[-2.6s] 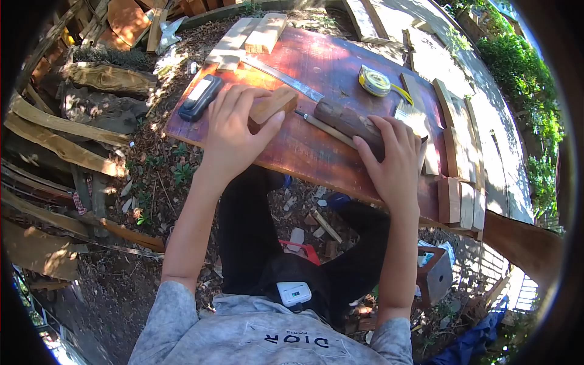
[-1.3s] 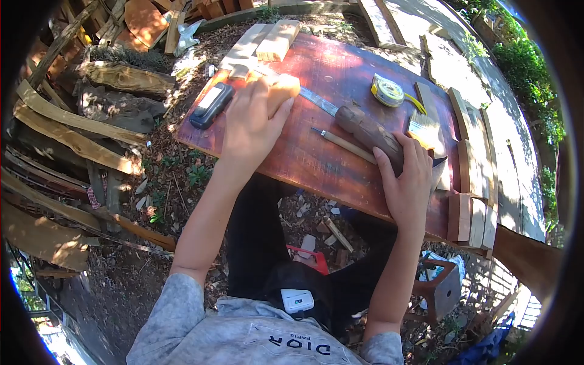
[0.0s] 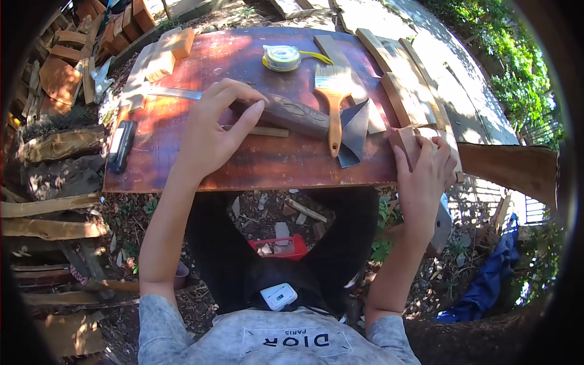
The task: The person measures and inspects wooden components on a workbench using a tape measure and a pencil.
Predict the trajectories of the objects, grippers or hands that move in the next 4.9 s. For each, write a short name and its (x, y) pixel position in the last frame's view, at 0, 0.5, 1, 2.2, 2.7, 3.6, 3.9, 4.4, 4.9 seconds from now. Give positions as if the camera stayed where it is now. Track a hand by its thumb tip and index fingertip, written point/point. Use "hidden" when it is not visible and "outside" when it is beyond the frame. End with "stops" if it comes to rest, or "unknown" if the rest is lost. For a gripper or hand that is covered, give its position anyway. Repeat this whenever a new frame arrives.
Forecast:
reddish-brown wooden block: (404, 146) (249, 80) (216, 31) (187, 32) (190, 29) (183, 28) stops
yellow tape measure: (282, 58) (279, 55) (275, 51) (274, 70) (275, 69) (268, 72) stops
left hand: (259, 108)/(258, 101) (229, 46)/(298, 70) (205, 13)/(238, 25) (160, 26)/(185, 14) (161, 25)/(194, 12) (162, 24)/(187, 7) (177, 19)/(200, 8) (158, 25)/(186, 7) (158, 24)/(190, 6)
right hand: (406, 149)/(427, 139) (280, 54)/(300, 26) (260, 60)/(275, 38) (260, 47)/(258, 68) (263, 43)/(259, 64) (257, 47)/(254, 62) stops

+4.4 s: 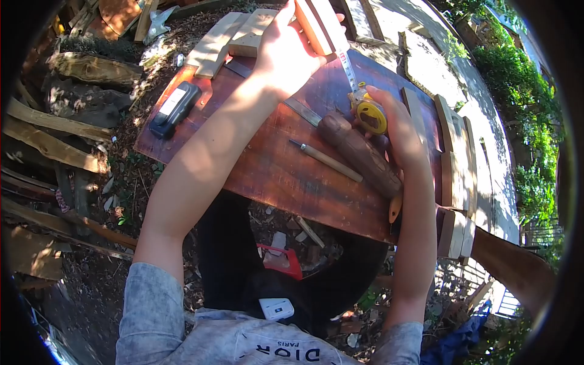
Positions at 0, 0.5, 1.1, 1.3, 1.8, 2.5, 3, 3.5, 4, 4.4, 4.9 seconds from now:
left hand: (284, 3)/(319, 2) (288, 2)/(325, 4) (287, 3)/(324, 5) (286, 2)/(325, 4) (241, 12)/outside (276, 7)/(326, 9) (278, 1)/(330, 13) (282, 0)/(333, 16) (275, 4)/(332, 16) (284, 2)/(334, 16) (285, 3)/(333, 17)
right hand: (374, 90)/(359, 97) (373, 88)/(357, 100) (375, 91)/(358, 98) (374, 91)/(358, 98) (373, 91)/(356, 100) (373, 90)/(358, 100) (377, 87)/(360, 101) (380, 85)/(362, 99) (383, 85)/(363, 97) (384, 85)/(362, 98) (394, 81)/(357, 100)

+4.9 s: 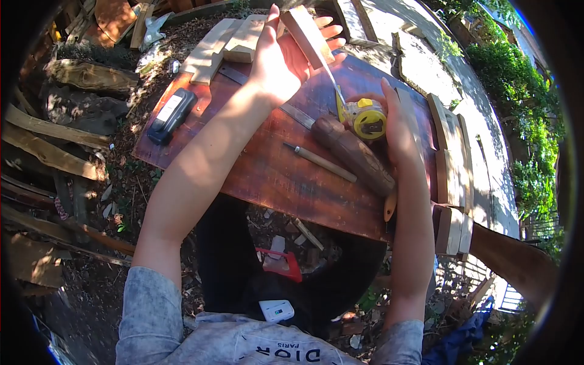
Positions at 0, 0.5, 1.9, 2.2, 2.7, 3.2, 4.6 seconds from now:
reddish-brown wooden block: (306, 37) (306, 37) (300, 27) (297, 19) (306, 26) (315, 28) (329, 42)
yellow tape measure: (369, 120) (368, 120) (367, 116) (371, 111) (370, 106) (372, 107) (375, 108)
left hand: (276, 10)/(324, 22) (267, 15)/(320, 22) (284, 27)/(293, 25) (289, 32)/(294, 20) (298, 52)/(302, 32) (302, 33)/(310, 27) (315, 41)/(323, 38)
right hand: (385, 82)/(349, 102) (388, 81)/(349, 100) (380, 83)/(354, 96) (381, 82)/(358, 92) (369, 90)/(366, 93) (374, 87)/(372, 93) (384, 89)/(373, 91)

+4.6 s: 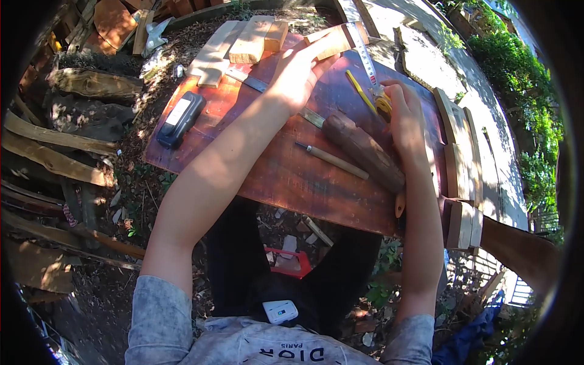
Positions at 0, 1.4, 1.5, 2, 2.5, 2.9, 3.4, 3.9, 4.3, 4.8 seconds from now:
reddish-brown wooden block: (335, 40) (335, 42) (334, 42) (319, 48) (315, 46) (318, 42) (306, 53) (318, 48) stops
yellow tape measure: (383, 104) (377, 110) (378, 110) (374, 114) (368, 115) (367, 114) (369, 113) (369, 107) stops
left hand: (321, 40)/(329, 37) (322, 39)/(330, 35) (319, 38)/(329, 34) (302, 26)/(320, 35) (299, 23)/(312, 28) (296, 25)/(308, 31) (303, 29)/(322, 30) (298, 35)/(317, 40) (295, 34)/(315, 34) (294, 34)/(313, 33)
right hand: (392, 85)/(381, 88) (380, 85)/(365, 90) (382, 85)/(367, 91) (380, 87)/(362, 88) (373, 90)/(355, 94) (371, 89)/(355, 93) (371, 87)/(358, 92) (372, 85)/(364, 91) (369, 87)/(363, 91) (365, 92)/(361, 93)

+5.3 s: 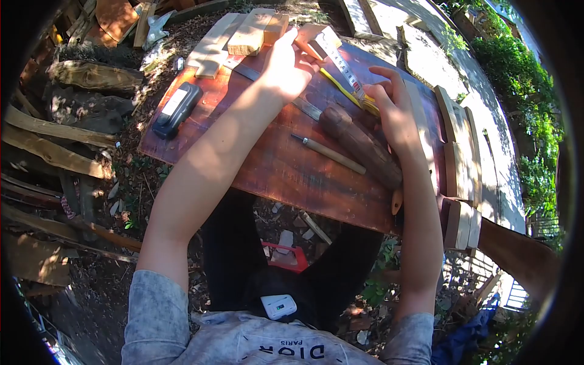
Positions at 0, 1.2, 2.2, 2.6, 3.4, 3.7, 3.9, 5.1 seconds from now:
reddish-brown wooden block: (318, 42) (334, 64) (323, 56) (326, 68) stops
yellow tape measure: (370, 102) (367, 100) (370, 104) (382, 98) stops
folded black sandpaper: hidden hidden hidden hidden (417, 198) (451, 134) (435, 96) hidden
paintbrush with orange handle: (397, 201) (397, 201) (397, 201) (397, 201) (397, 201) (397, 201) (397, 201) (404, 99)
left hand: (292, 28)/(313, 28) (320, 33)/(335, 43) (310, 37)/(303, 30) (319, 58)/(309, 47) (330, 63)/(317, 45) stops
right hand: (369, 86)/(374, 73) (367, 83)/(364, 81) (353, 115)/(366, 101) (372, 95)/(380, 87) (423, 180)/(442, 166) (464, 126)/(474, 112) (448, 82)/(455, 76) (404, 94)/(408, 83)

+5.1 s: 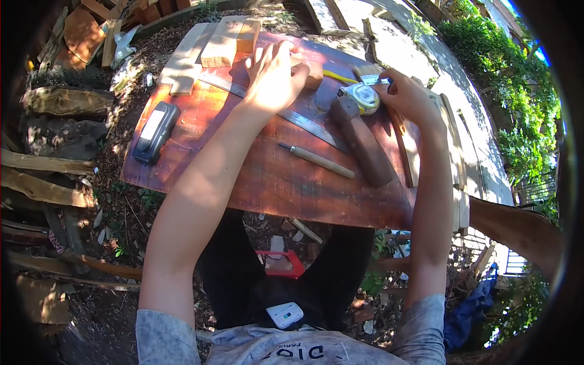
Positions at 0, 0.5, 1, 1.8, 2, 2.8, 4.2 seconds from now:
yellow tape measure: (362, 99) (362, 97) (348, 88) hidden hidden (346, 89) (346, 89)
dark wooden mallet: (362, 141) (362, 141) (362, 141) (362, 141) (362, 141) (362, 141) (400, 89)
wood-handled carving knife: (318, 160) (318, 160) (318, 160) (318, 160) (336, 152) (345, 61) (322, 39)
paintbrush with orange handle: (383, 96) (367, 80) stops
left hand: (306, 66)/(292, 48) (305, 66)/(288, 47) (305, 68)/(290, 51) (305, 63)/(296, 48) (305, 66)/(298, 51) (335, 90)/(339, 66) (322, 54)/(311, 48)
right hand: (382, 91)/(385, 79) (354, 102)/(361, 82) (349, 87)/(362, 69) (304, 123)/(316, 106) (313, 136)/(324, 114) (355, 69)/(351, 69) (416, 83)/(389, 89)

